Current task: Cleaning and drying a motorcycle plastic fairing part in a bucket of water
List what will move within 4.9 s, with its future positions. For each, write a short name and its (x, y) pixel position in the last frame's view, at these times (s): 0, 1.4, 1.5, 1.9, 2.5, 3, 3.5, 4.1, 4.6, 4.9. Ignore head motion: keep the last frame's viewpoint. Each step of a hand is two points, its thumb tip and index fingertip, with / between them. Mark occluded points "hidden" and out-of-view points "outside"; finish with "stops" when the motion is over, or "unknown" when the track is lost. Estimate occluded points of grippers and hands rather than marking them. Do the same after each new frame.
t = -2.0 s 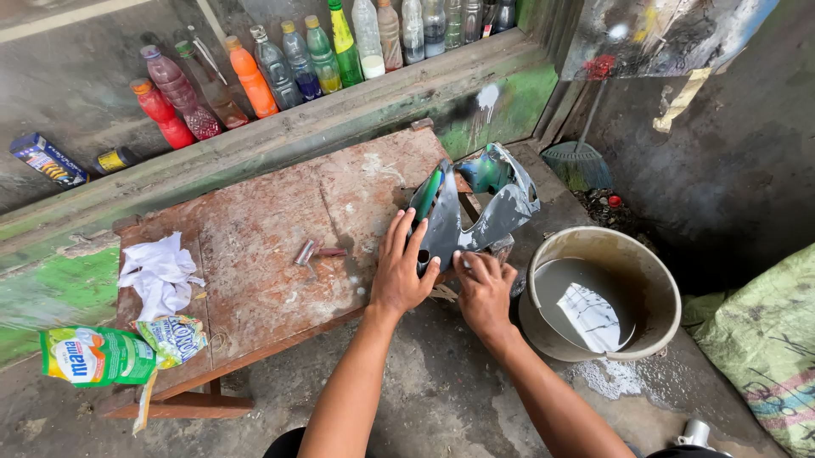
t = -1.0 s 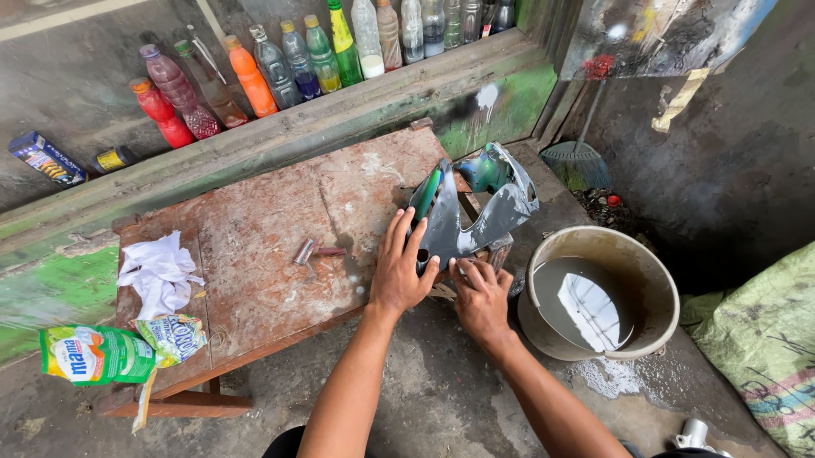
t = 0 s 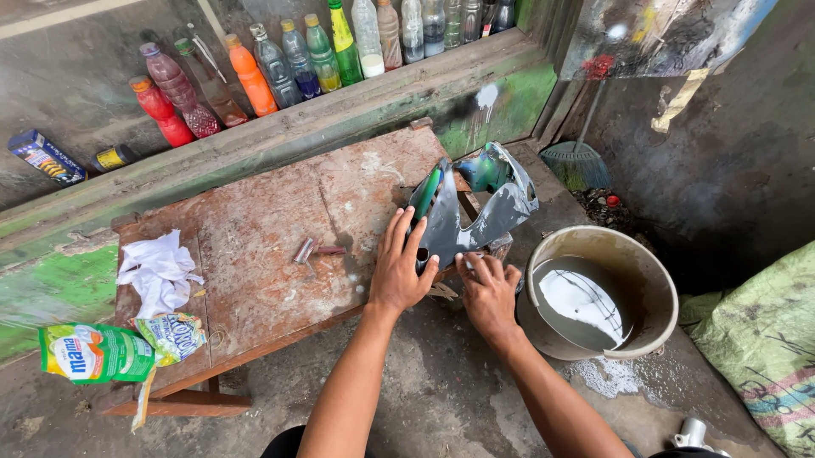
right hand: (469, 282)/(455, 259) (461, 287)/(447, 266) (467, 285)/(452, 262) (463, 286)/(448, 264) (468, 286)/(458, 256) (472, 282)/(459, 254) (461, 283)/(447, 257) (468, 273)/(459, 248) (474, 286)/(479, 237) (465, 290)/(465, 242)

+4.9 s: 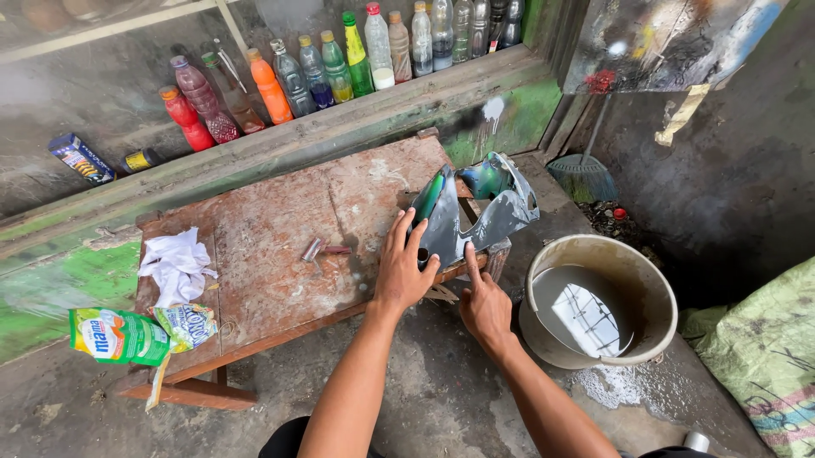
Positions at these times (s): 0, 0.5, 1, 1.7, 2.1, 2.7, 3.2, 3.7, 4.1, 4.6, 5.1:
dark grey plastic motorcycle fairing: (475, 215) (476, 215) (474, 215) (474, 215) (475, 216) (476, 218) (474, 203) (401, 170) (331, 188) (322, 192) (443, 179)
small folded piece of sandpaper: hidden hidden hidden hidden hidden hidden hidden (472, 272) (403, 262) (377, 251) (379, 254)
left hand: (435, 257)/(427, 221) (435, 257)/(427, 221) (435, 259)/(426, 223) (434, 259)/(426, 223) (438, 267)/(426, 223) (442, 274)/(425, 230) (440, 267)/(417, 230) (384, 254)/(345, 223) (325, 270)/(281, 248) (316, 274)/(274, 254) (409, 268)/(375, 234)
right hand: (470, 293)/(471, 245) (450, 308)/(442, 261) (469, 293)/(459, 249) (467, 292)/(466, 245) (464, 301)/(452, 257) (459, 311)/(452, 262) (506, 298)/(501, 276) (473, 277)/(461, 253) (411, 279)/(392, 266) (380, 269)/(364, 262) (485, 211)/(477, 204)

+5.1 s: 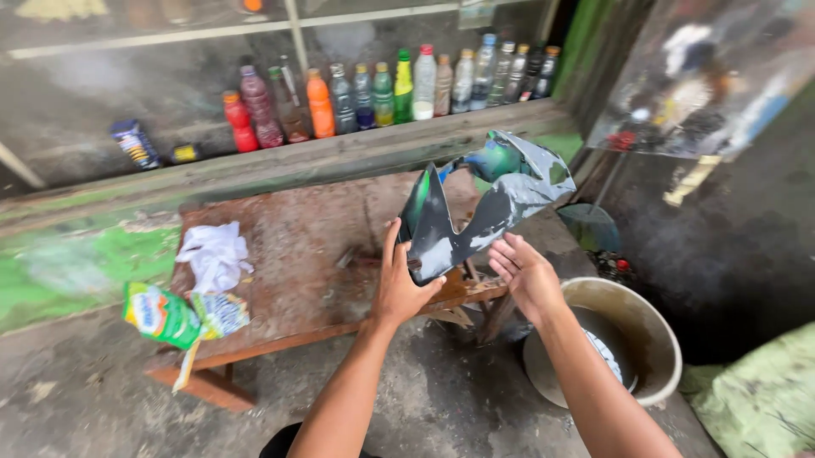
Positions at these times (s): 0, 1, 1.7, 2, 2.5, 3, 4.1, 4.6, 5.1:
dark grey plastic motorcycle fairing: (481, 206) (698, 304) (630, 300) (628, 296) (623, 294) (613, 292) (616, 287) stops
left hand: (442, 282)/(414, 248) (599, 321)/(603, 278) (561, 301)/(554, 269) (619, 293)/(616, 264) (610, 292)/(616, 276) (605, 286)/(607, 274) stops
right hand: (516, 239)/(507, 233) (724, 330)/(721, 338) (656, 333)/(639, 327) (649, 321)/(635, 314) (644, 364)/(620, 359) (597, 371)/(586, 367) (609, 279)/(605, 266) (627, 280)/(632, 272) (617, 285)/(621, 270)

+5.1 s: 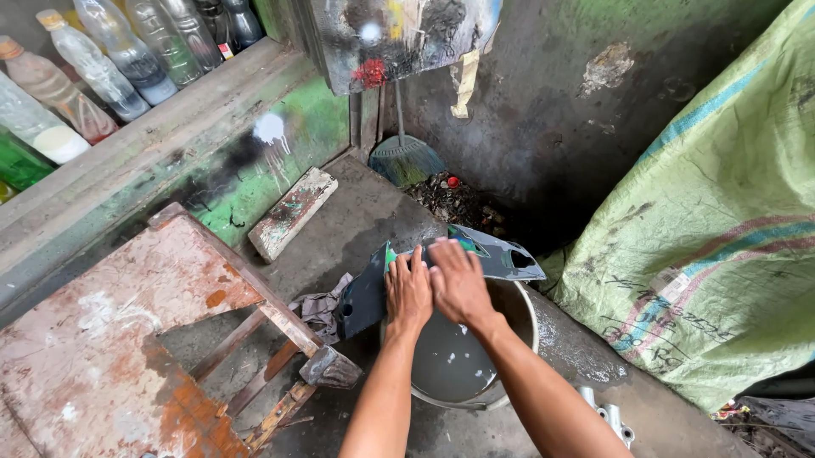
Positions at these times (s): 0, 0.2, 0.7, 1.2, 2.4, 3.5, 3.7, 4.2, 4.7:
dark grey plastic motorcycle fairing: (439, 258) (441, 259) (444, 258) (443, 248) (405, 239) (402, 233) (397, 235) (396, 234) (403, 234)
left hand: (423, 267)/(420, 247) (423, 265)/(420, 247) (442, 252)/(434, 248) (421, 214)/(417, 239) (408, 242)/(349, 245) (410, 245)/(351, 238) (412, 248)/(352, 237) (415, 248)/(354, 238) (412, 242)/(352, 240)
right hand: (434, 272)/(431, 247) (435, 276)/(425, 254) (525, 285)/(527, 264) (516, 237)/(542, 210) (513, 262)/(503, 274) (435, 292)/(420, 297) (452, 229)/(435, 237) (447, 250)/(440, 215) (444, 302)/(441, 271)

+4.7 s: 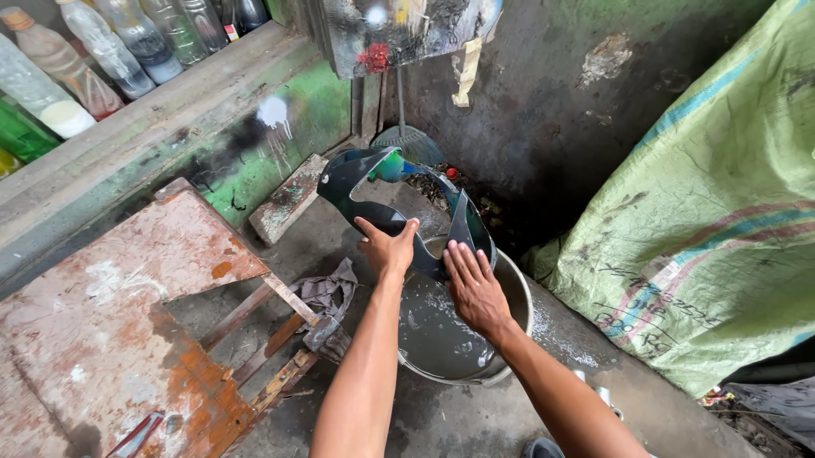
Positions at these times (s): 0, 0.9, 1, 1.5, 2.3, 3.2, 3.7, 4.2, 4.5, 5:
dark grey plastic motorcycle fairing: (407, 214) (434, 215) (444, 206) (480, 203) (458, 196) (520, 191) (508, 197) (509, 197) (516, 191) (512, 188)
left hand: (416, 222)/(357, 218) (427, 209)/(385, 197) (426, 206)/(400, 199) (412, 295)/(417, 295) (518, 195)/(522, 179) (489, 263)/(482, 233) (414, 304)/(423, 303) (475, 227)/(477, 222) (515, 249)/(502, 220) (502, 249)/(496, 218)
right hand: (446, 281)/(444, 250) (481, 220)/(476, 226) (501, 214)/(490, 223) (530, 215)/(508, 230) (509, 220)/(495, 233) (569, 201)/(535, 226) (561, 211)/(526, 236) (557, 205)/(524, 234) (562, 193)/(533, 230) (556, 198)/(529, 231)

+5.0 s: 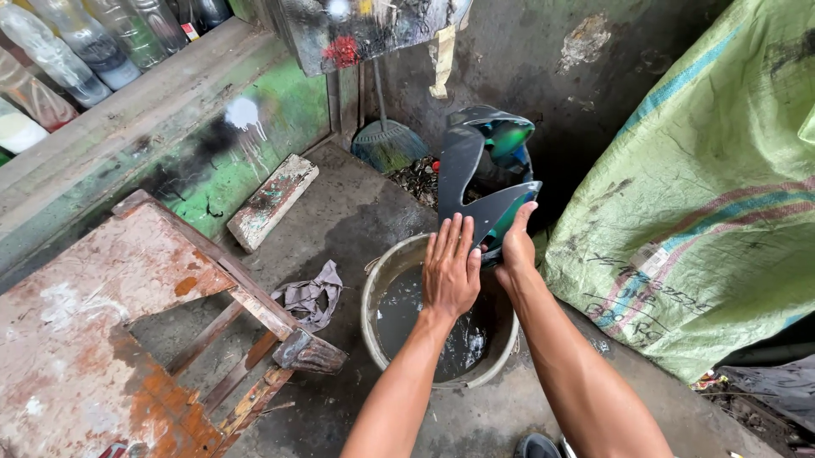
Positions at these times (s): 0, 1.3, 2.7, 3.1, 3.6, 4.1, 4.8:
dark grey plastic motorcycle fairing: (485, 184) (468, 176) (405, 173) (342, 198) (381, 215) (415, 228) (415, 229)
left hand: (478, 250)/(470, 217) (468, 241)/(428, 213) (393, 208)/(407, 207) (350, 211)/(372, 218) (401, 250)/(396, 240) (423, 268)/(417, 261) (417, 269)/(417, 262)
right hand: (530, 193)/(506, 228) (501, 197)/(500, 204) (482, 217)/(481, 211) (441, 281)/(439, 292) (459, 305)/(456, 314) (475, 308)/(468, 311) (476, 201)/(462, 194)

